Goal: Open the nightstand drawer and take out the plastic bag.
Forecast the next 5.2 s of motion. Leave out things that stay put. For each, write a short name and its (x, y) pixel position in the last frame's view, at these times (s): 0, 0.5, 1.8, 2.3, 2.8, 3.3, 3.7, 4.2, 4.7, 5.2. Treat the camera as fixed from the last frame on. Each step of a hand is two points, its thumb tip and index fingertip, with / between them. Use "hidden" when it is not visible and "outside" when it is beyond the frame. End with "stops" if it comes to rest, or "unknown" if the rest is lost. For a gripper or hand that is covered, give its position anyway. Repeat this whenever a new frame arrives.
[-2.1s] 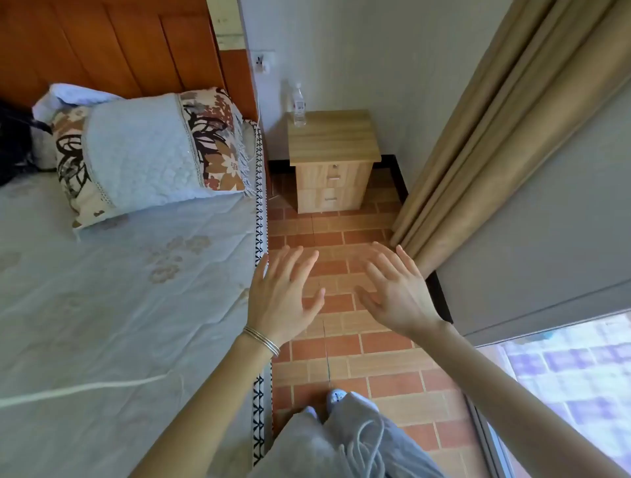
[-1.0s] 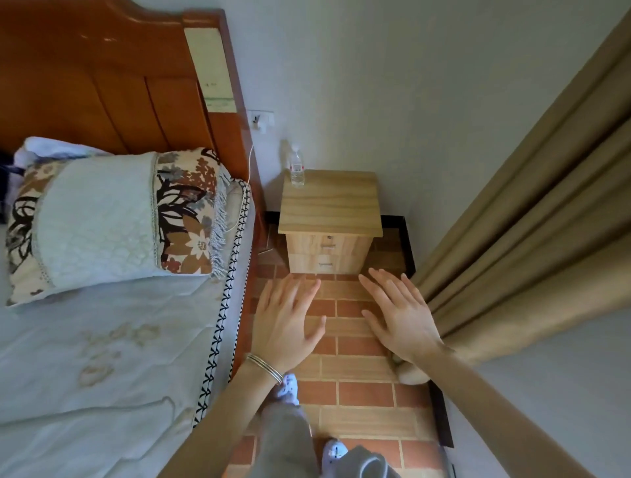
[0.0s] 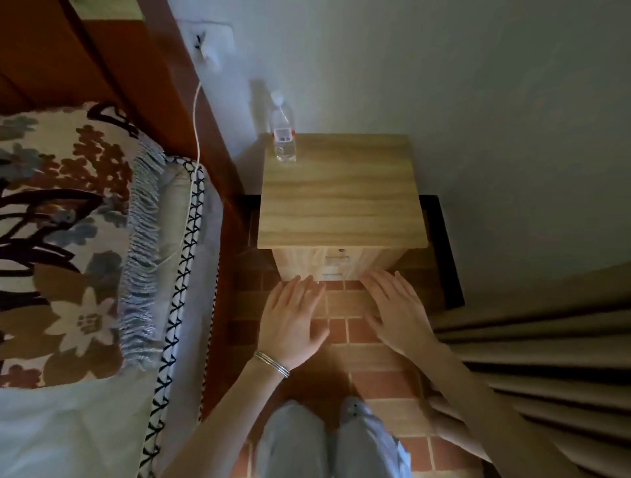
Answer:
wooden nightstand drawer with lock: (338, 256) (338, 256) (344, 285) (342, 293) stops
clear plastic bag: hidden hidden (318, 294) (318, 294) (318, 294) (318, 294) (315, 287) (321, 287) (332, 356) (340, 352)
left hand: (329, 320)/(322, 288) (319, 294)/(316, 274) (308, 328)/(311, 309) (308, 329)/(311, 314) (313, 323)/(311, 305) (311, 308)/(305, 288) (313, 312)/(309, 294) (311, 316)/(310, 299) (312, 358)/(317, 342) (314, 349)/(320, 338)
right hand: (362, 306)/(362, 277) (340, 282)/(341, 264) (341, 313)/(340, 310) (338, 332)/(336, 327) (335, 326)/(336, 317) (320, 296)/(324, 273) (321, 302)/(317, 279) (331, 290)/(327, 279) (351, 361)/(346, 348) (356, 361)/(351, 353)

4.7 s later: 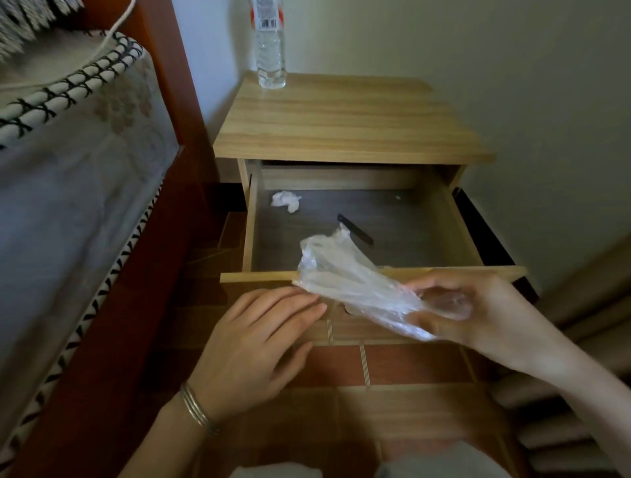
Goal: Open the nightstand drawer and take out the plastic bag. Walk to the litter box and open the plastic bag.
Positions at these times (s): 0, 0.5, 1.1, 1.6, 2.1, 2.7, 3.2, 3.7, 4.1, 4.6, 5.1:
wooden nightstand drawer with lock: (365, 241) (365, 241) (364, 250) (362, 235) (356, 217) (348, 197) (353, 176) hidden hidden hidden hidden
clear plastic bag: (367, 288) (370, 349) (375, 322) (373, 300) (367, 256) (385, 239) (406, 195) hidden hidden hidden hidden
left hand: (312, 340)/(322, 305) (313, 348)/(326, 324) (297, 330)/(324, 294) (296, 306)/(325, 267) (306, 260)/(328, 222) (307, 234)/(325, 193) (334, 225)/(339, 209) unknown
right hand: (409, 328)/(393, 294) (401, 378)/(390, 360) (399, 323)/(398, 302) (398, 302)/(398, 284) (391, 260)/(390, 250) (404, 250)/(403, 242) (437, 222)/(432, 211) unknown

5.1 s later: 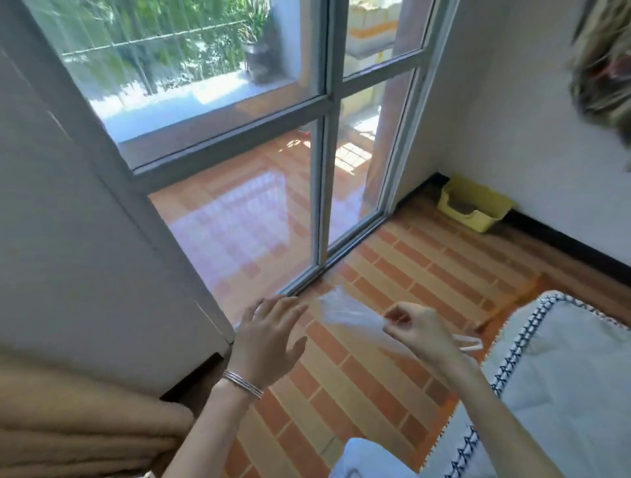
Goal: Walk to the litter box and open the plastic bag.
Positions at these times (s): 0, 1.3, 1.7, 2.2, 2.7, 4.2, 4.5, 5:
clear plastic bag: (365, 319) (491, 186) (515, 170) (535, 148) (531, 128) (472, 208) (459, 222) (455, 229)
left hand: (304, 339)/(304, 310) (450, 177)/(457, 165) (469, 163)/(477, 150) (504, 141)/(511, 129) (511, 114)/(517, 111) (463, 204)/(468, 202) (452, 221)/(457, 219) (444, 231)/(450, 227)
right hand: (384, 328)/(383, 323) (504, 194)/(504, 189) (529, 177)/(524, 171) (548, 151)/(545, 148) (542, 129)/(539, 129) (476, 209)/(475, 208) (462, 223)/(462, 222) (459, 230)/(460, 228)

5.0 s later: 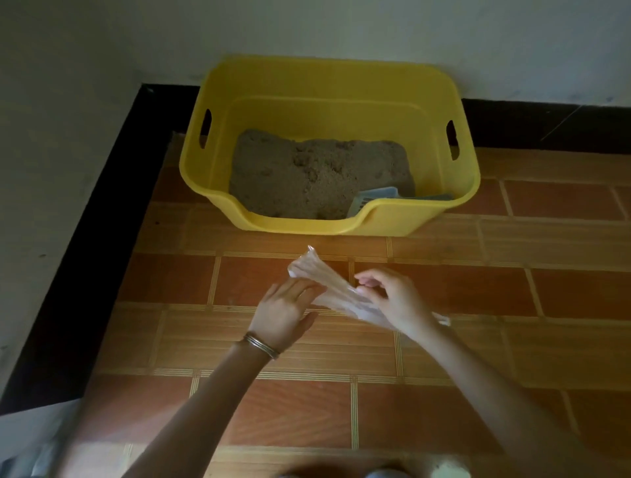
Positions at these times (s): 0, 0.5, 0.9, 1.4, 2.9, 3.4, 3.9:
clear plastic bag: (343, 294) (347, 309) (347, 313) (336, 312) hidden hidden (347, 307)
left hand: (311, 323)/(321, 294) (307, 332)/(316, 320) (298, 317)/(298, 312) (316, 346)/(307, 303) unknown
right hand: (356, 292)/(355, 277) (362, 298)/(355, 287) (385, 290)/(382, 274) (372, 320)/(364, 283) unknown

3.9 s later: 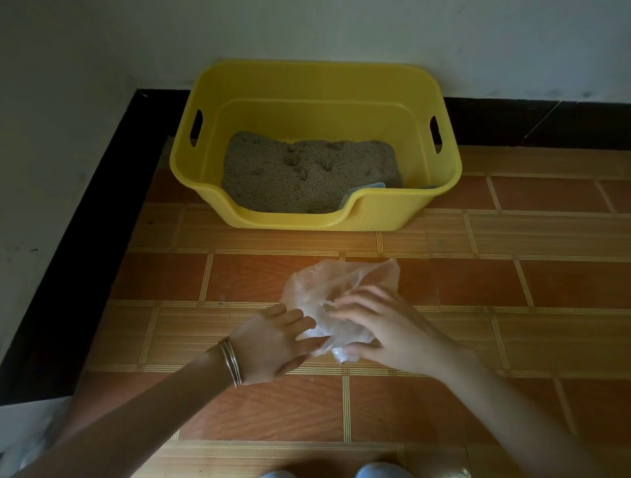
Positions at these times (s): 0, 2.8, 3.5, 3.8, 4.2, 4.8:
clear plastic bag: (335, 296) (333, 316) (333, 304) (338, 315) (335, 300) (331, 296)
left hand: (306, 353)/(325, 336) (296, 360)/(296, 350) (285, 307)/(296, 303) (287, 355)/(297, 321) (287, 319)/(292, 296) (294, 275)/(296, 260)
right hand: (342, 352)/(326, 317) (358, 337)/(364, 331) (362, 309)/(363, 310) (365, 344)/(354, 313) (359, 320)/(359, 302) (373, 290)/(363, 269)

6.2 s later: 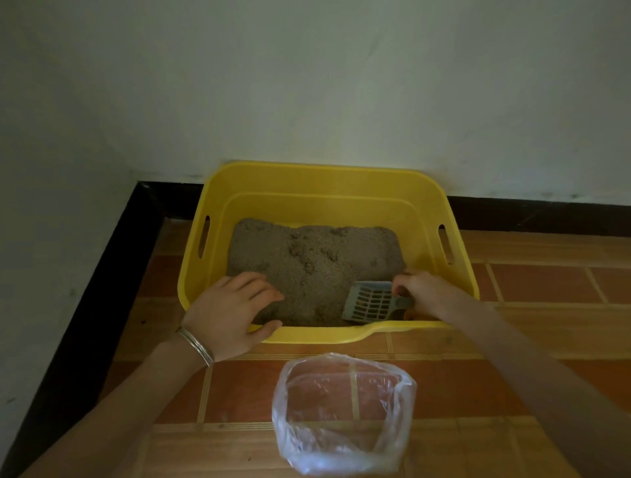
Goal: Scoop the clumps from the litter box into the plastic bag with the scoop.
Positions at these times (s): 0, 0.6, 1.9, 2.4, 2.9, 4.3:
light blue litter scoop: (375, 302) (373, 264) (309, 245) (319, 242) (326, 251) (361, 395)
litter clump: (298, 250) (298, 250) (298, 250) (310, 241) (318, 251) (349, 380)
left hand: (279, 321)/(279, 299) (255, 308)/(255, 290) (248, 311)/(257, 294) (249, 310)/(256, 295) (247, 307)/(251, 297) (265, 402)/(277, 376)
right hand: (405, 306)/(392, 293) (399, 268)/(390, 255) (321, 251)/(320, 239) (345, 256)/(343, 239) (352, 265)/(351, 247) (405, 416)/(392, 391)

